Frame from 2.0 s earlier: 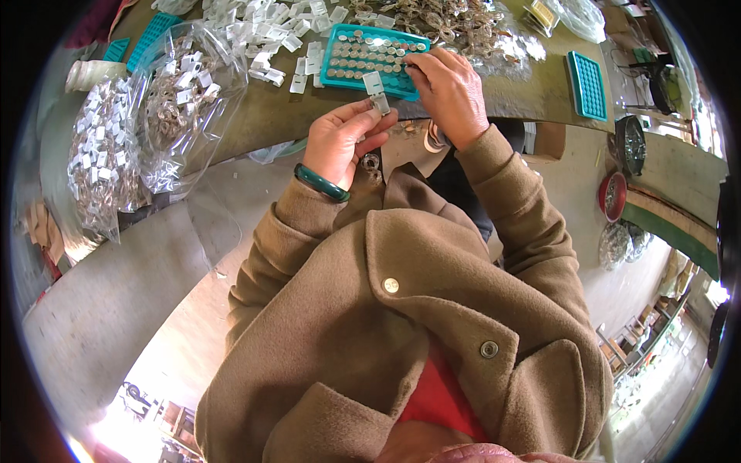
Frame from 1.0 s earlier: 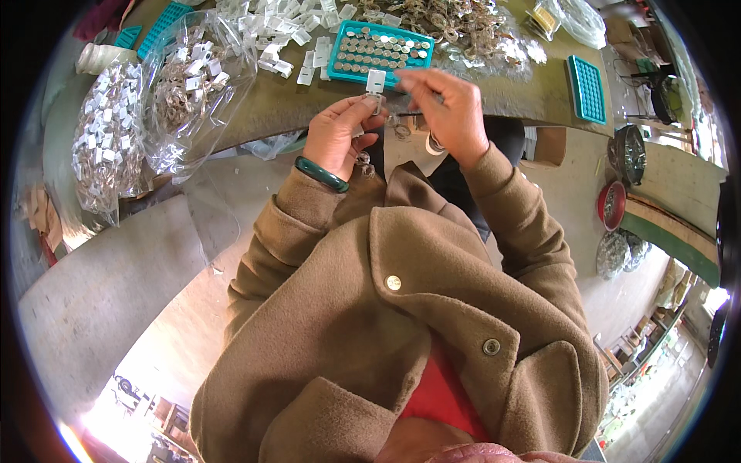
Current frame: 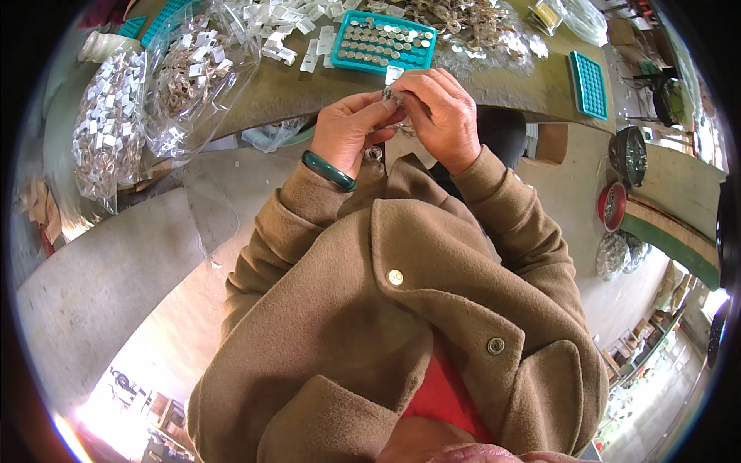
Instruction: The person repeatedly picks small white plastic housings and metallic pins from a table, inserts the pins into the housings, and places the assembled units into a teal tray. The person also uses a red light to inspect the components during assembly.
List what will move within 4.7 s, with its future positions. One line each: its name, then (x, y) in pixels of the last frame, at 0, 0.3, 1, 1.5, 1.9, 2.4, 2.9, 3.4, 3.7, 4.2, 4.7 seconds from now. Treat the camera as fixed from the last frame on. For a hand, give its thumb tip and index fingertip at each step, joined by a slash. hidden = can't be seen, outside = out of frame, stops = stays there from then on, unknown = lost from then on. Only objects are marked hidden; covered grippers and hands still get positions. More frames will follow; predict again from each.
white plastic battery housing with attached LED wire: (393, 86) (391, 87) (405, 96) (401, 106) (413, 131) (413, 117) (416, 107) (410, 109) (405, 110) (399, 105) (333, 66)
left hand: (387, 101)/(392, 94) (390, 106)/(391, 90) (381, 100)/(397, 98) (379, 98)/(395, 103) (403, 121)/(411, 130) (405, 110)/(420, 118) (402, 99)/(417, 109) (401, 100)/(408, 111) (394, 102)/(404, 121) (384, 97)/(394, 111) (337, 62)/(346, 58)
right hand: (403, 93)/(399, 85) (402, 101)/(398, 93) (404, 88)/(388, 95) (408, 116)/(389, 90) (418, 142)/(414, 117) (453, 111)/(452, 93) (450, 100)/(447, 94) (434, 111)/(432, 107) (420, 110)/(422, 104) (418, 104)/(417, 99) (480, 15)/(477, 15)

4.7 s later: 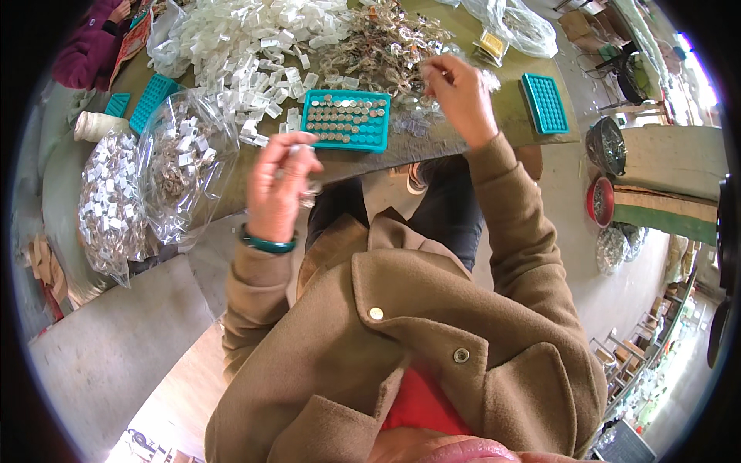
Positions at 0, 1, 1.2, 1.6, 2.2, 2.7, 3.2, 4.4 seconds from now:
coiled LED wire with small circuit board: (426, 72) (393, 100) (371, 122) (364, 144) (353, 179) (350, 183) (358, 186) (342, 177)
left hand: (303, 151)/(311, 144) (357, 131)/(347, 91) (365, 132)/(362, 122) (353, 151)/(356, 148) (352, 179)/(352, 175) (350, 185)/(355, 185) (353, 187)/(356, 192) (283, 150)/(271, 153)
right hand: (426, 70)/(424, 70) (402, 89)/(392, 93) (388, 123)/(377, 128) (384, 144)/(379, 139) (369, 180)/(367, 169) (369, 186)/(361, 174) (376, 183)/(374, 168) (344, 172)/(347, 172)

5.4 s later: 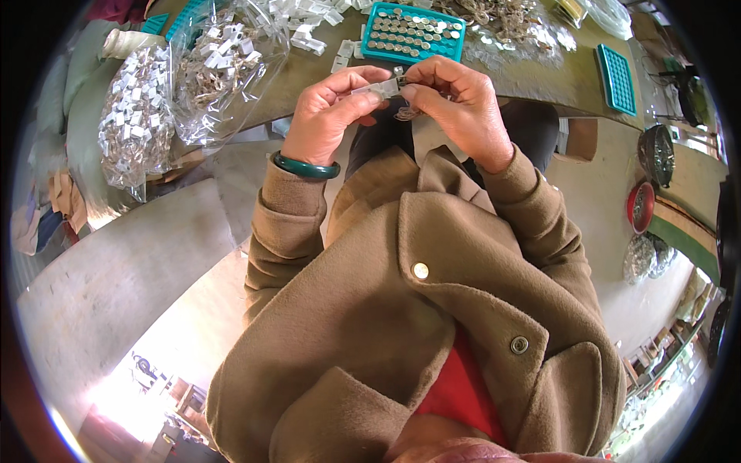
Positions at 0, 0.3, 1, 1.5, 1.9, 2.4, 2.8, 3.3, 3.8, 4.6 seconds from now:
coiled LED wire with small circuit board: (404, 98) (416, 95) (409, 95) (408, 86) (403, 82) (412, 87) (409, 75) (409, 78) (404, 94) (419, 102)
white hinged plastic battery housing: (377, 89) (403, 78) (404, 61) (384, 52) (376, 54) (391, 56) (367, 64) (370, 71) (376, 67) (391, 72)
left hand: (370, 89)/(377, 91) (389, 84)/(393, 71) (396, 82)/(396, 60) (389, 74)/(392, 56) (386, 73)/(386, 55) (400, 73)/(404, 63) (368, 73)/(377, 66) (347, 78)/(366, 67) (376, 83)/(385, 79) (391, 90)/(398, 83)
right hand: (409, 91)/(406, 86) (423, 86)/(419, 85) (411, 83)/(406, 81) (403, 74)/(404, 63) (406, 70)/(395, 53) (410, 77)/(409, 68) (407, 84)/(405, 69) (394, 87)/(399, 63) (447, 66)/(447, 60) (429, 50)/(428, 42)

